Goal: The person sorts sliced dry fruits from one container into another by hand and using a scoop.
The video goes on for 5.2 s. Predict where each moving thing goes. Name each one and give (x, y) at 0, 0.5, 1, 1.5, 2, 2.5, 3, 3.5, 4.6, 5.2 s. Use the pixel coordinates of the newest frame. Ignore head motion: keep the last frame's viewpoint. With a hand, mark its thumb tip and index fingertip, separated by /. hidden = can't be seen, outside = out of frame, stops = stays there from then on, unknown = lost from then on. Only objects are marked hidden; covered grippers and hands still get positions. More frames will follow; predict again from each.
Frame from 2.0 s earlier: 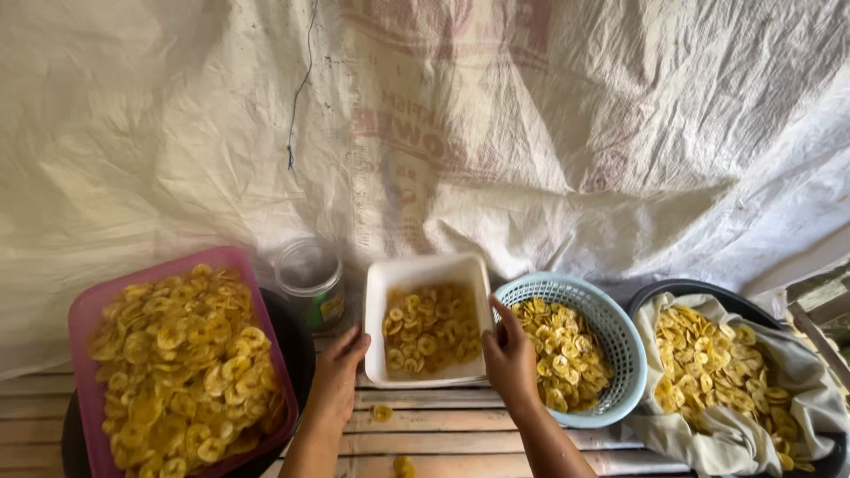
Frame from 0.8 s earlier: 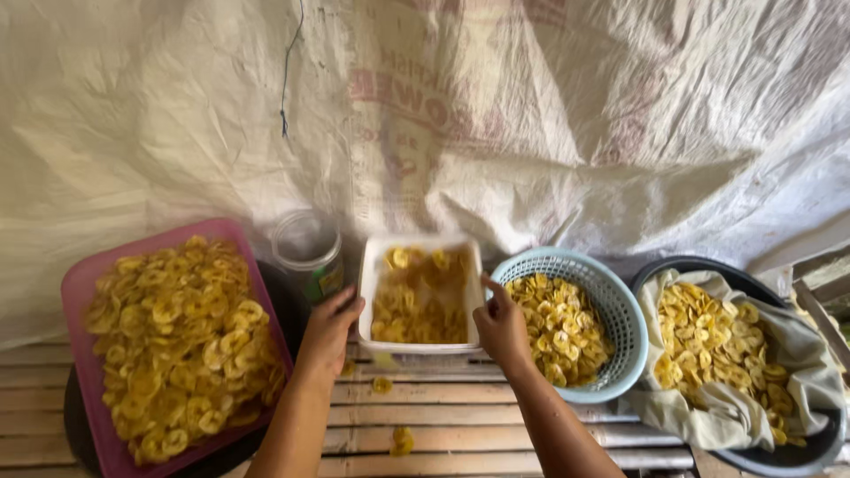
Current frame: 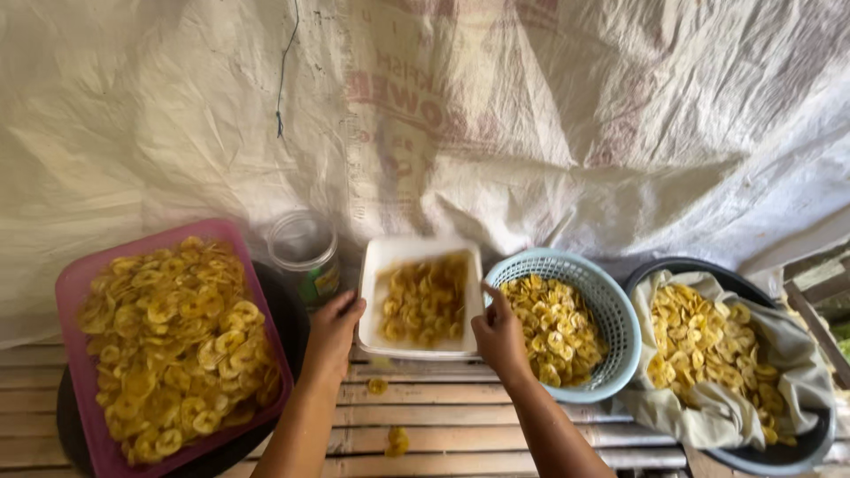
right hand: (482, 327)/(486, 294) (479, 330)/(486, 292) (487, 324)/(492, 284) (480, 322)/(486, 280) (479, 314)/(485, 277) (485, 322)/(493, 284) (484, 322)/(491, 284) (484, 318)/(491, 280) (481, 317)/(488, 282) (479, 324)/(484, 289)

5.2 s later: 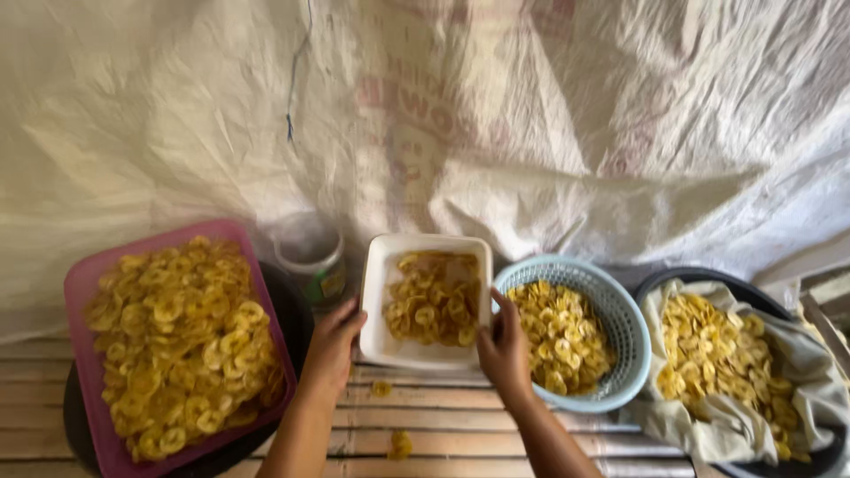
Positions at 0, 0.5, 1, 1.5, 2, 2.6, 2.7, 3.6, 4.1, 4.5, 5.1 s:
white square plastic tub of banana chips: (426, 301) (431, 304) (430, 304) (433, 304) (430, 313) (434, 304) (424, 320) (431, 305) (430, 311) (428, 314) (431, 331)
right hand: (483, 330)/(489, 294) (486, 328)/(493, 291) (485, 328)/(495, 292) (491, 326)/(500, 288) (488, 332)/(496, 295) (489, 329)/(499, 292) (485, 345)/(490, 313) (489, 327)/(499, 290) (490, 329)/(497, 291) (486, 342)/(490, 308) (487, 342)/(492, 305)

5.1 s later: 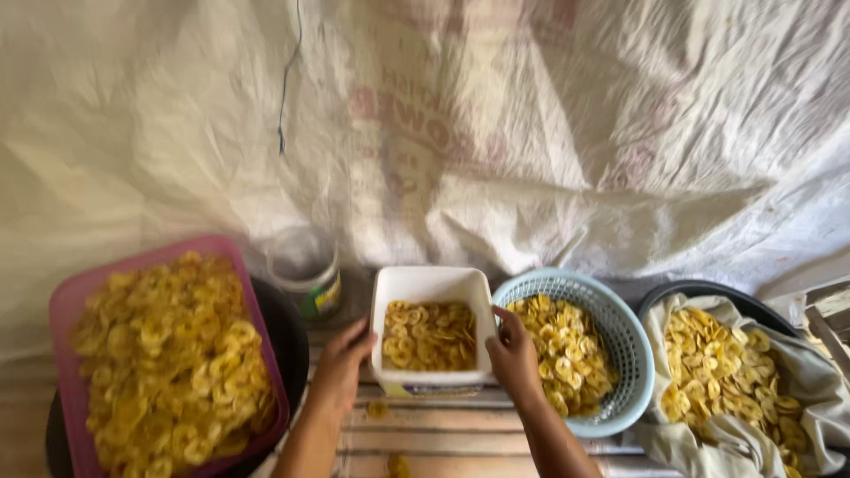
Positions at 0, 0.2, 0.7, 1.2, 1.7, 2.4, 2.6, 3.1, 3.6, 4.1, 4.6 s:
white square plastic tub of banana chips: (432, 331) (427, 315) (428, 307) (430, 310) (430, 304) (429, 309) (428, 321) stops
right hand: (489, 342)/(494, 305) (488, 344)/(491, 311) (489, 336)/(492, 302) (487, 336)/(492, 300) (489, 324)/(495, 289) (489, 324)/(495, 287) (488, 338)/(493, 300) stops

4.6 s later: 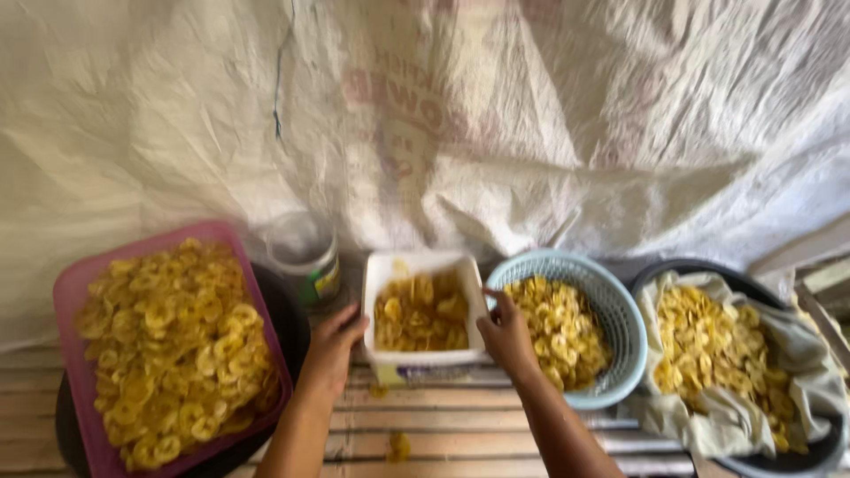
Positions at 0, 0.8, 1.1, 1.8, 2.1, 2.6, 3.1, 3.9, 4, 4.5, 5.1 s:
white square plastic tub of banana chips: (425, 315) (428, 316) (428, 294) (431, 308) (427, 297) (428, 297) (425, 298) (428, 296) (424, 296) (426, 290) (427, 312)
right hand: (487, 323)/(490, 289) (486, 321)/(488, 286) (489, 308)/(492, 271) (489, 324)/(492, 287) (487, 311)/(491, 275) (487, 312)/(492, 275) (484, 308)/(490, 273) (486, 314)/(494, 278) (482, 324)/(486, 292) (484, 316)/(490, 282) (487, 323)/(492, 288)

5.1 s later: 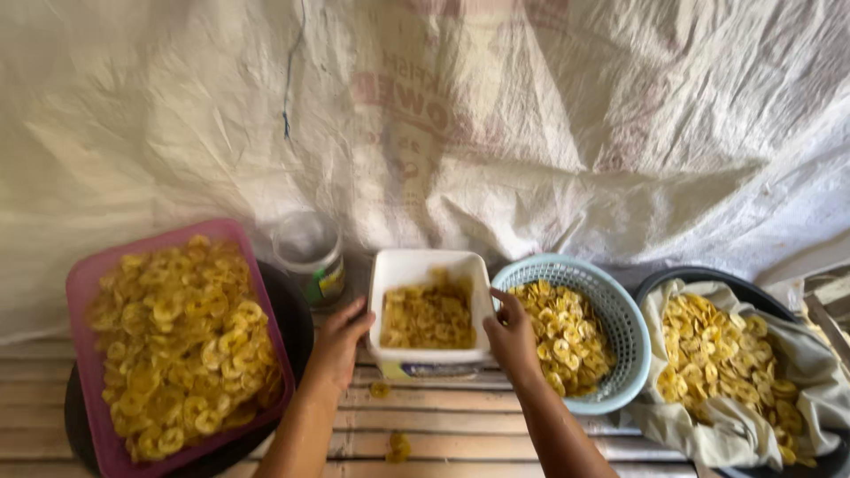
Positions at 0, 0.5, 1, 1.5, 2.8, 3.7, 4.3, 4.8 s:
white square plastic tub of banana chips: (430, 312) (429, 306) (430, 287) (429, 294) (426, 291) (430, 303) (432, 286) (430, 290)
right hand: (490, 323)/(495, 288) (490, 327)/(494, 294) (489, 314)/(493, 282) (484, 316)/(490, 283) (486, 316)/(489, 282) (491, 320)/(496, 282) (492, 308)/(501, 269) (489, 308)/(498, 270)

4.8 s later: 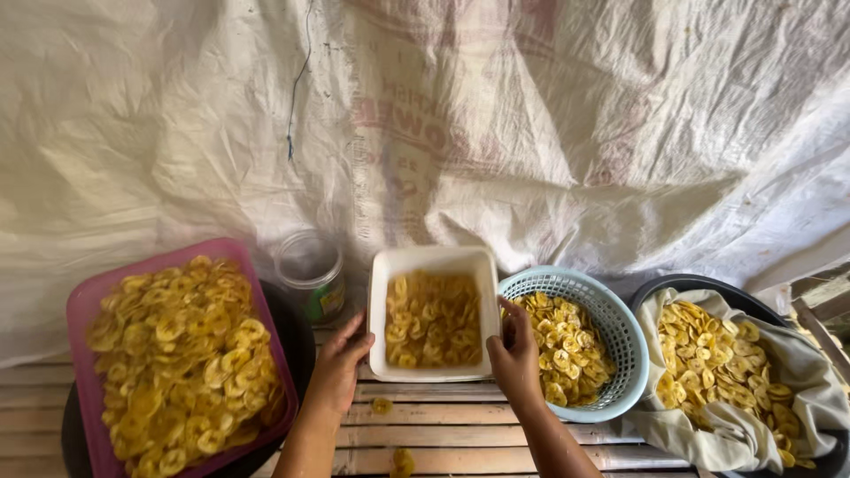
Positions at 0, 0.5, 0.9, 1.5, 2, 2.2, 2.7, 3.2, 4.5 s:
white square plastic tub of banana chips: (433, 313) (431, 326) (427, 325) (433, 340) (433, 334) (430, 316) stops
right hand: (492, 332)/(499, 293) (491, 342)/(494, 303) (489, 347)/(493, 310) (490, 354)/(494, 319) (492, 353)/(499, 317) (488, 348)/(493, 312) (491, 336)/(498, 299) stops

